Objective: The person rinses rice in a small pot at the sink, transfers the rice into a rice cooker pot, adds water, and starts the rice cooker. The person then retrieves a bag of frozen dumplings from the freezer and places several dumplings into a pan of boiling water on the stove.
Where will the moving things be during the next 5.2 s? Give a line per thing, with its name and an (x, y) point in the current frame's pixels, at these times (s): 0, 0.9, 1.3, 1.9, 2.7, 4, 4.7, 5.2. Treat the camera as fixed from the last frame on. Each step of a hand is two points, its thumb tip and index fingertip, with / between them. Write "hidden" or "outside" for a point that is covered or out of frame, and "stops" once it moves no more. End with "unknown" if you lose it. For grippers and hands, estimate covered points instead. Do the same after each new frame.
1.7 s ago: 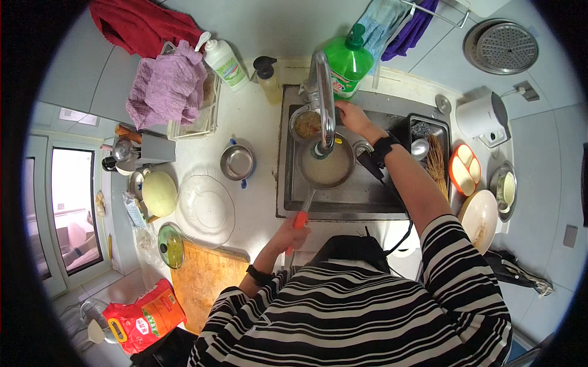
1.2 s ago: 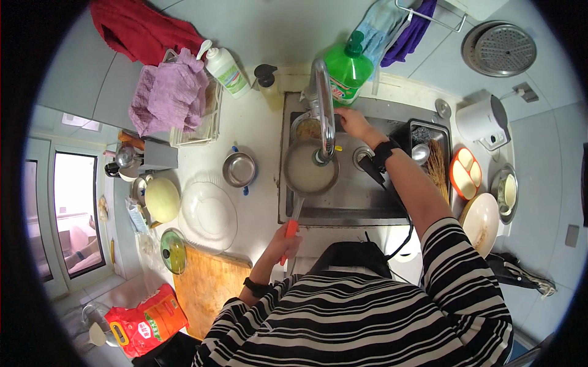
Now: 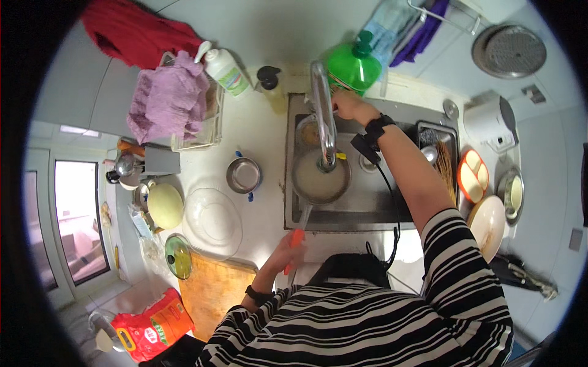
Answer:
small steel saucepan with orange handle: (322, 175) (342, 195) (341, 197) (346, 195) (347, 194) (294, 216) (288, 216) (287, 215)
chrome faucet lever: (336, 95) (335, 108) stops
left hand: (305, 248)/(303, 238) (323, 267)/(319, 258) (326, 269)/(321, 259) (331, 269)/(326, 259) (330, 269)/(326, 259) (314, 288)/(309, 276) (306, 283)/(300, 275) (304, 282)/(303, 277)
right hand: (340, 111)/(332, 109) (339, 218)/(335, 216) (338, 213)/(328, 205) (346, 205)/(328, 187) (340, 194)/(336, 186) (302, 226)/(289, 210) (294, 228)/(279, 214) (296, 226)/(284, 211)

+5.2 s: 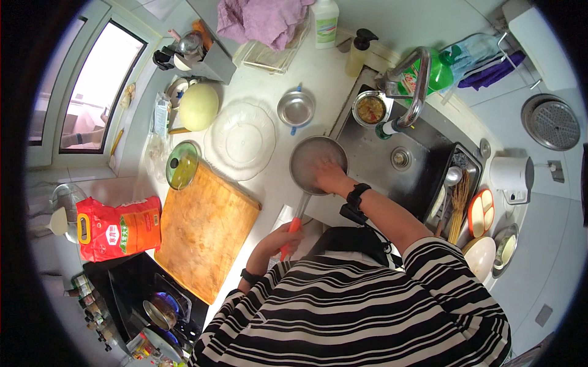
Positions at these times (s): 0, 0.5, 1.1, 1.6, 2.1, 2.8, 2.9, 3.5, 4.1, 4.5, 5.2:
left hand: (304, 237)/(303, 232) (304, 236)/(304, 232) (303, 234)/(304, 231) (302, 234)/(302, 228) (300, 234)/(302, 226) (300, 233)/(302, 225) (300, 232)/(301, 225) (300, 231)/(301, 224) (297, 233)/(300, 226) (299, 235)/(297, 226) (297, 234)/(293, 226)
right hand: (314, 183)/(310, 165) (313, 176)/(307, 164) (312, 180)/(303, 163) (312, 181)/(307, 167) (314, 176)/(310, 159) (316, 175)/(310, 160) (316, 179)/(309, 160) (318, 170)/(315, 164) (311, 177)/(306, 162) (325, 157)/(324, 152) (352, 137)/(338, 136)

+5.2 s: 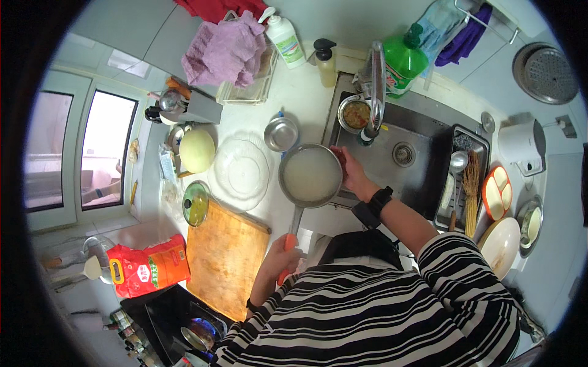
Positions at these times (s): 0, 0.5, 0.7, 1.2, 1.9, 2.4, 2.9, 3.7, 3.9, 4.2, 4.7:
small steel saucepan with orange handle: (311, 175) (310, 168) (312, 166) (318, 163) (334, 161) (342, 156) (352, 154) (351, 141) (340, 144) (341, 158) (357, 144)
chrome faucet lever: (388, 95) (388, 95) (388, 95) (388, 95) (388, 95) (380, 94) (378, 97) (379, 99) stops
left hand: (301, 253)/(297, 246) (301, 247)/(296, 240) (304, 245)/(299, 237) (310, 239)/(305, 232) (324, 232)/(319, 225) (335, 225)/(331, 219) (348, 218)/(343, 214) (342, 207)/(336, 201) (331, 211)/(325, 204) (332, 224)/(326, 218) (347, 209)/(342, 203)
right hand: (343, 148)/(330, 149) (346, 150)/(333, 149) (342, 152)/(331, 154) (348, 150)/(340, 150) (386, 134)/(389, 125) (381, 100)/(381, 91) (384, 108)/(380, 101) (389, 108)/(375, 99) (388, 108)/(375, 96) (386, 106)/(376, 98) (382, 104)/(372, 97)

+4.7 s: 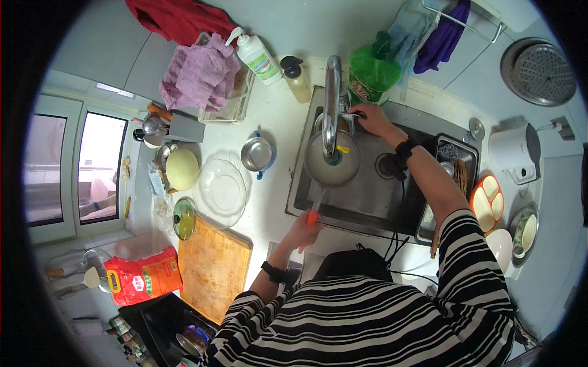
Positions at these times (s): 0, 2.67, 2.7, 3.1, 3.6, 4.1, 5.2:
small steel saucepan with orange handle: (333, 160) (448, 356) (443, 363) outside outside outside outside
left hand: (323, 226)/(318, 219) (409, 354)/(413, 350) (409, 359)/(413, 356) outside outside outside outside
right hand: (359, 117)/(349, 110) (422, 365)/(429, 362) outside outside outside outside outside

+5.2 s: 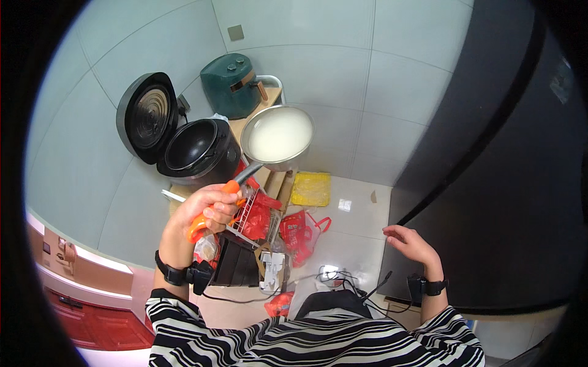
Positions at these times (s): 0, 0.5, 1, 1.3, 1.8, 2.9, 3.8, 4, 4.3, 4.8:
small steel saucepan with orange handle: (277, 138) (209, 109) (174, 122) (183, 124) (190, 124) (194, 129) (187, 128) (183, 128) stops
left hand: (234, 194)/(238, 195) (168, 160)/(174, 160) (144, 166)/(148, 165) (150, 170)/(153, 167) (154, 171)/(160, 171) (159, 185)/(168, 187) (165, 186)/(174, 189) (163, 187)/(172, 189) (164, 185)/(174, 185) (164, 183)/(176, 185)
right hand: (389, 238)/(386, 231) (301, 159)/(298, 147) (215, 116)/(221, 109) (208, 113)/(213, 112) (218, 111)/(220, 109) (216, 111)/(221, 110) (185, 111)/(200, 109) (172, 122)/(188, 117) (174, 129)/(190, 121) (170, 126)/(182, 119)

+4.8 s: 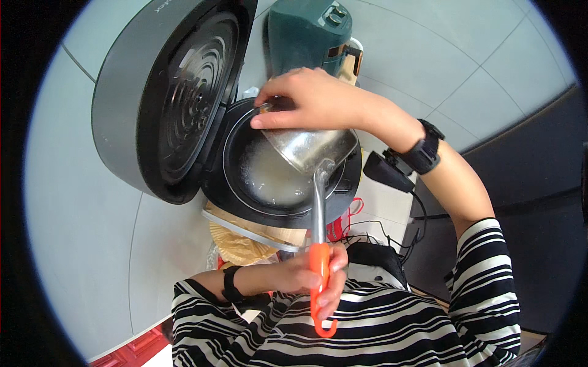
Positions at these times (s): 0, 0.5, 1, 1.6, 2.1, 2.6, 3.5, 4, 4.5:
small steel saucepan with orange handle: (308, 136) (322, 123) (294, 122) (279, 144) (276, 147) (276, 143) (272, 134) (274, 120) (281, 106)
left hand: (321, 284)/(331, 271) (373, 255)/(377, 245) (388, 190)/(387, 189) (360, 192)/(355, 184) (321, 191)/(313, 204) (321, 185)/(313, 202) (326, 185)/(319, 202) (314, 190)/(313, 198) (314, 191)/(313, 195)
right hand: (261, 125)/(272, 104) (355, 113)/(338, 77) (408, 223)/(393, 181) (389, 140)/(371, 124) (375, 113)/(353, 101) (375, 109)/(355, 98) (369, 101)/(356, 113) (383, 113)/(366, 126) (388, 110)/(371, 114)

